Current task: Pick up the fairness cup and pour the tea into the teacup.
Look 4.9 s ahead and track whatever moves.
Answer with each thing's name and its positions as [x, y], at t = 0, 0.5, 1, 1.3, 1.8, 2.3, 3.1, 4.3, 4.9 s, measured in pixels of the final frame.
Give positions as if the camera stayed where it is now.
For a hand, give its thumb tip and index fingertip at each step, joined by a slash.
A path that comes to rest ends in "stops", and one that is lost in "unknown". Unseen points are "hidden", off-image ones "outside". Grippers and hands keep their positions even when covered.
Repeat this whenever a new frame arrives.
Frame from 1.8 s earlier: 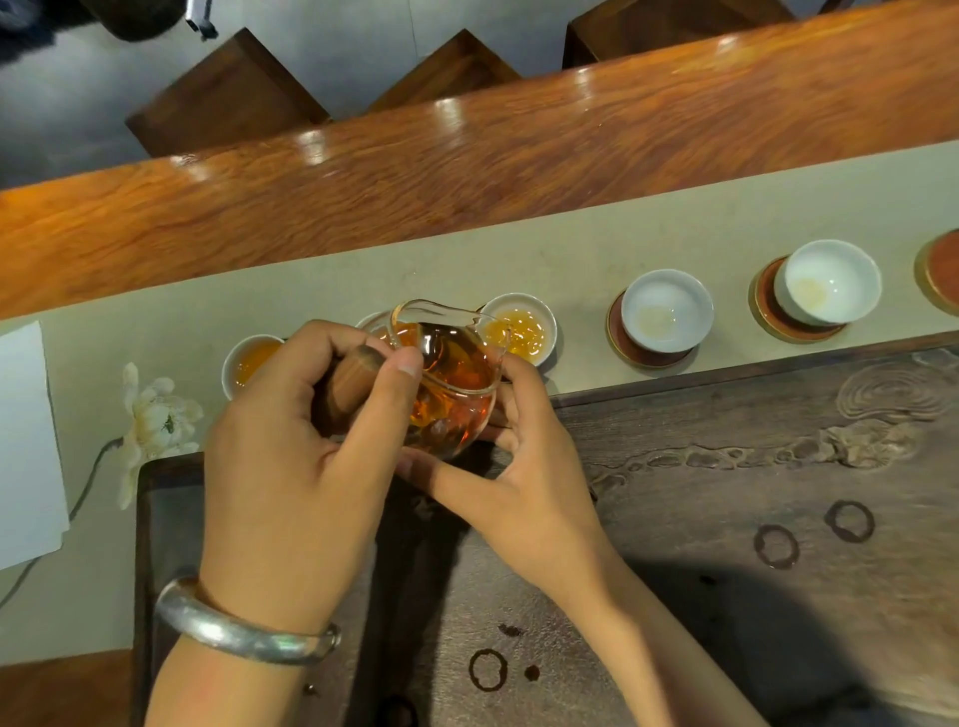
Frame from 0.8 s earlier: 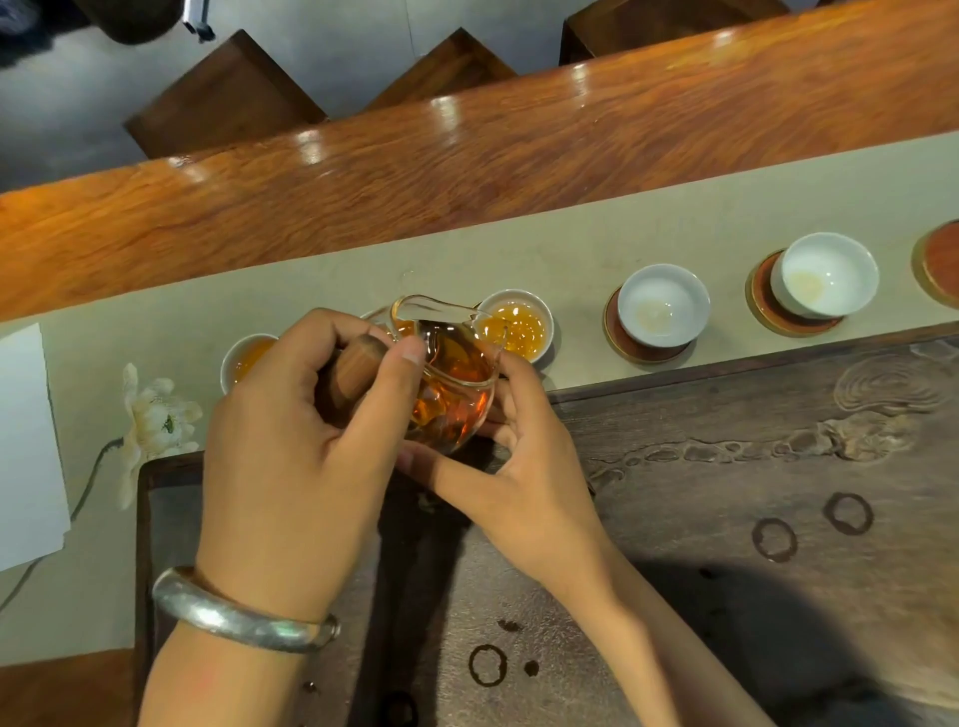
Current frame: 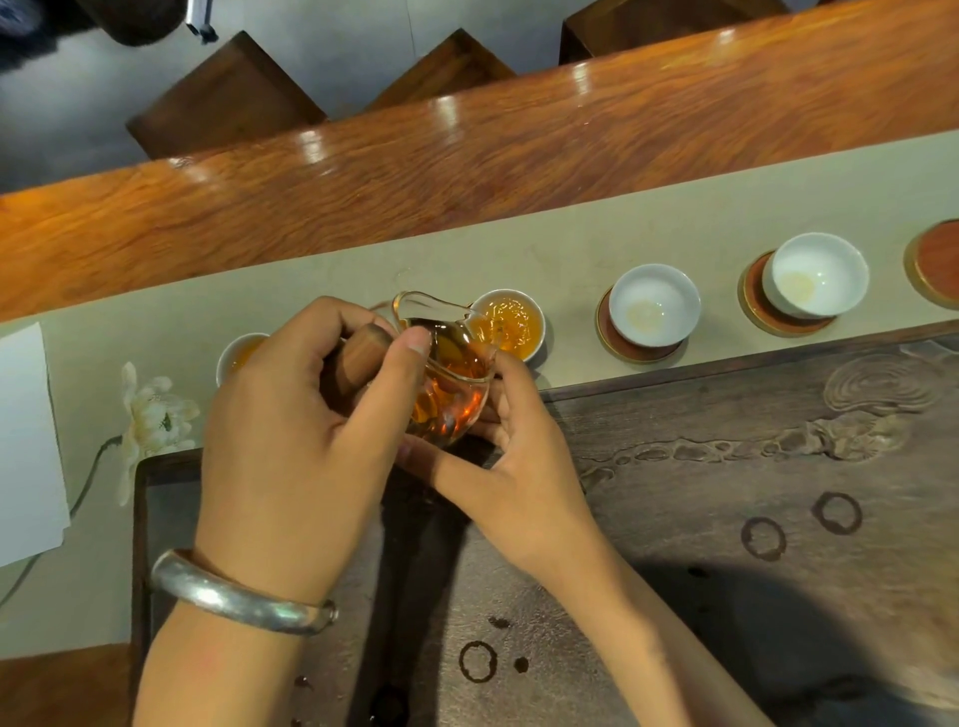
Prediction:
glass fairness cup with wooden handle: [439, 372] [443, 372] [429, 378] [421, 384] [495, 383] [593, 368] [608, 362] [639, 346] [643, 345]
left hand: [422, 324]/[407, 355] [426, 317]/[413, 350] [396, 340]/[397, 367] [385, 350]/[388, 377] [469, 377]/[470, 394] [595, 363]/[581, 379] [624, 338]/[606, 364] [667, 297]/[632, 336] [675, 290]/[632, 339]
right hand: [389, 451]/[444, 340] [392, 446]/[446, 338] [383, 462]/[439, 345] [377, 464]/[434, 343] [446, 463]/[510, 330] [532, 451]/[588, 318] [539, 441]/[590, 320] [559, 418]/[601, 315] [567, 419]/[596, 319]

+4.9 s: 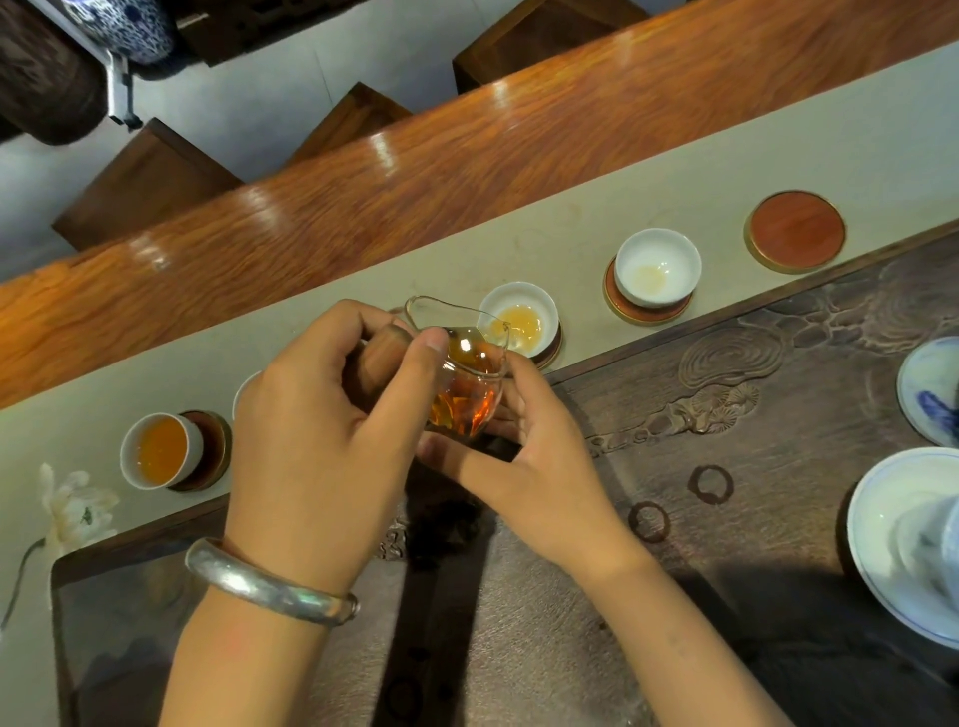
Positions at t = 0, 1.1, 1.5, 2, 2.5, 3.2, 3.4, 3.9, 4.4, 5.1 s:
glass fairness cup with wooden handle: [458, 372] [463, 367] [466, 363] [470, 360] [477, 360] [477, 359] [473, 363] [468, 364] [604, 295] [656, 264]
left hand: [441, 326]/[418, 374] [450, 313]/[429, 360] [453, 306]/[430, 355] [460, 297]/[436, 350] [470, 296]/[442, 353] [468, 292]/[438, 354] [461, 297]/[435, 351] [439, 317]/[436, 364] [599, 246]/[591, 283] [671, 203]/[639, 250]
right hand: [410, 452]/[445, 349] [410, 451]/[451, 347] [412, 444]/[454, 349] [415, 441]/[453, 348] [422, 444]/[454, 353] [417, 445]/[454, 353] [417, 443]/[453, 353] [420, 458]/[471, 329] [541, 395]/[590, 287] [590, 337]/[610, 271]

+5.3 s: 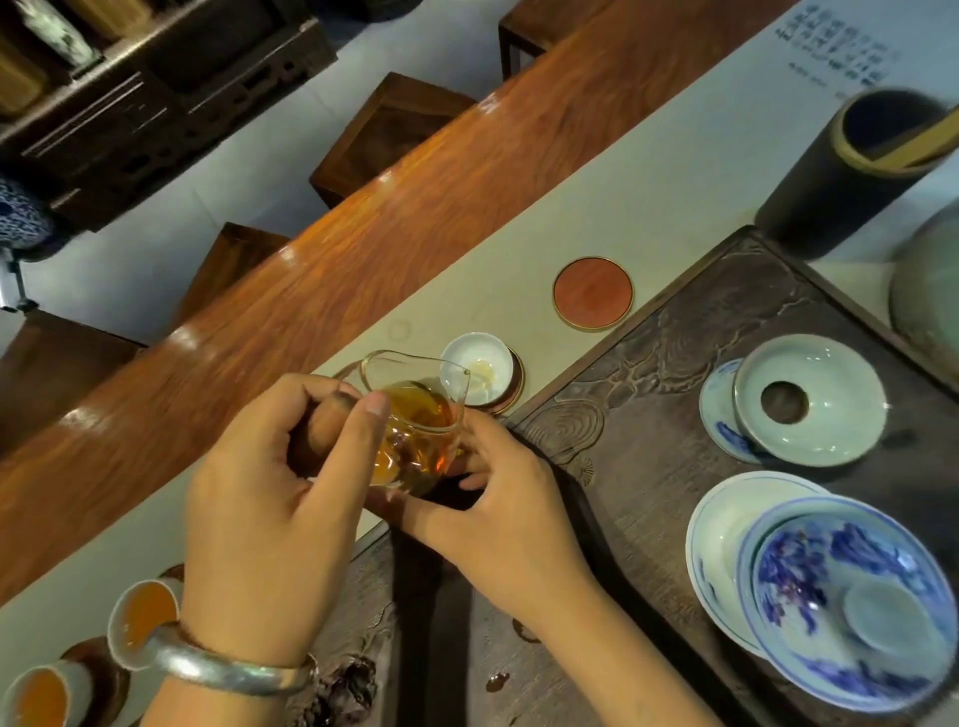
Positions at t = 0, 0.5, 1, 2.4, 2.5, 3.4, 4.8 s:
glass fairness cup with wooden handle: [411, 421] [415, 421] [421, 416] [418, 411] [416, 412] [424, 401] [434, 393]
left hand: [377, 392]/[371, 431] [387, 383]/[382, 414] [402, 372]/[389, 401] [409, 367]/[392, 390] [408, 363]/[392, 391] [419, 355]/[402, 379] [453, 343]/[419, 369]
right hand: [366, 501]/[403, 416] [367, 505]/[399, 420] [372, 494]/[401, 415] [360, 482]/[401, 414] [362, 485]/[401, 417] [366, 469]/[400, 416] [374, 458]/[407, 412]

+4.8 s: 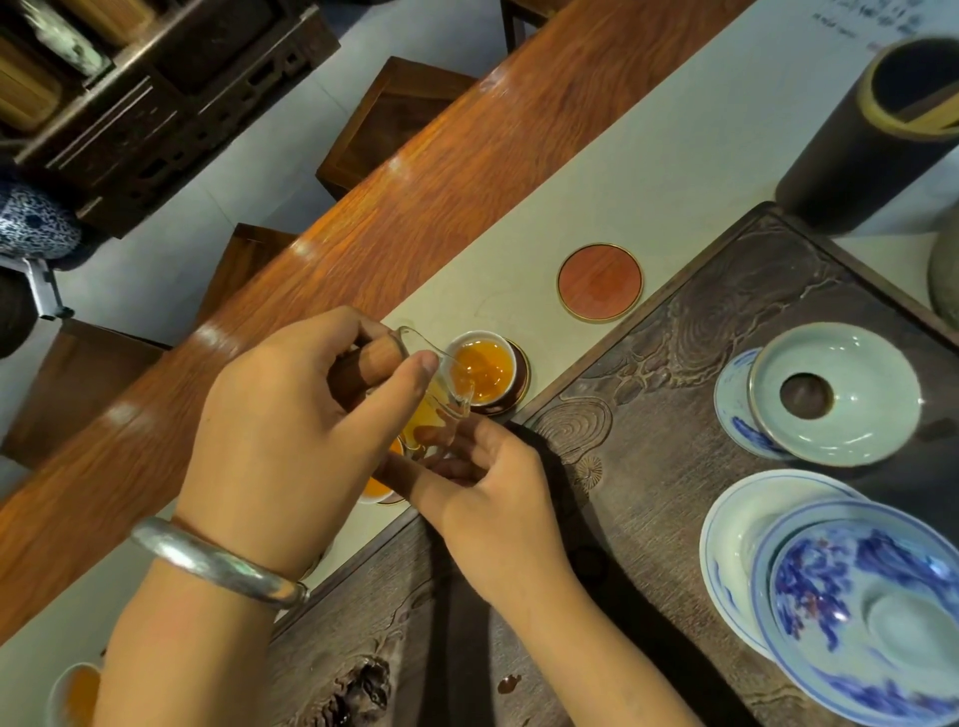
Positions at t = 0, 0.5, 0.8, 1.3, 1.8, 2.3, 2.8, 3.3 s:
glass fairness cup with wooden handle: [429, 400] [429, 407] [428, 406] [422, 404] [373, 443] [152, 641] outside outside
left hand: [440, 352]/[407, 380] [442, 356]/[413, 380] [439, 346]/[412, 377] [402, 368]/[392, 388] [310, 471]/[327, 477] outside outside outside
right hand: [368, 470]/[409, 415] [381, 480]/[406, 430] [377, 479]/[405, 422] [369, 479]/[422, 396] [355, 534]/[416, 396] [199, 718]/[219, 550] outside outside

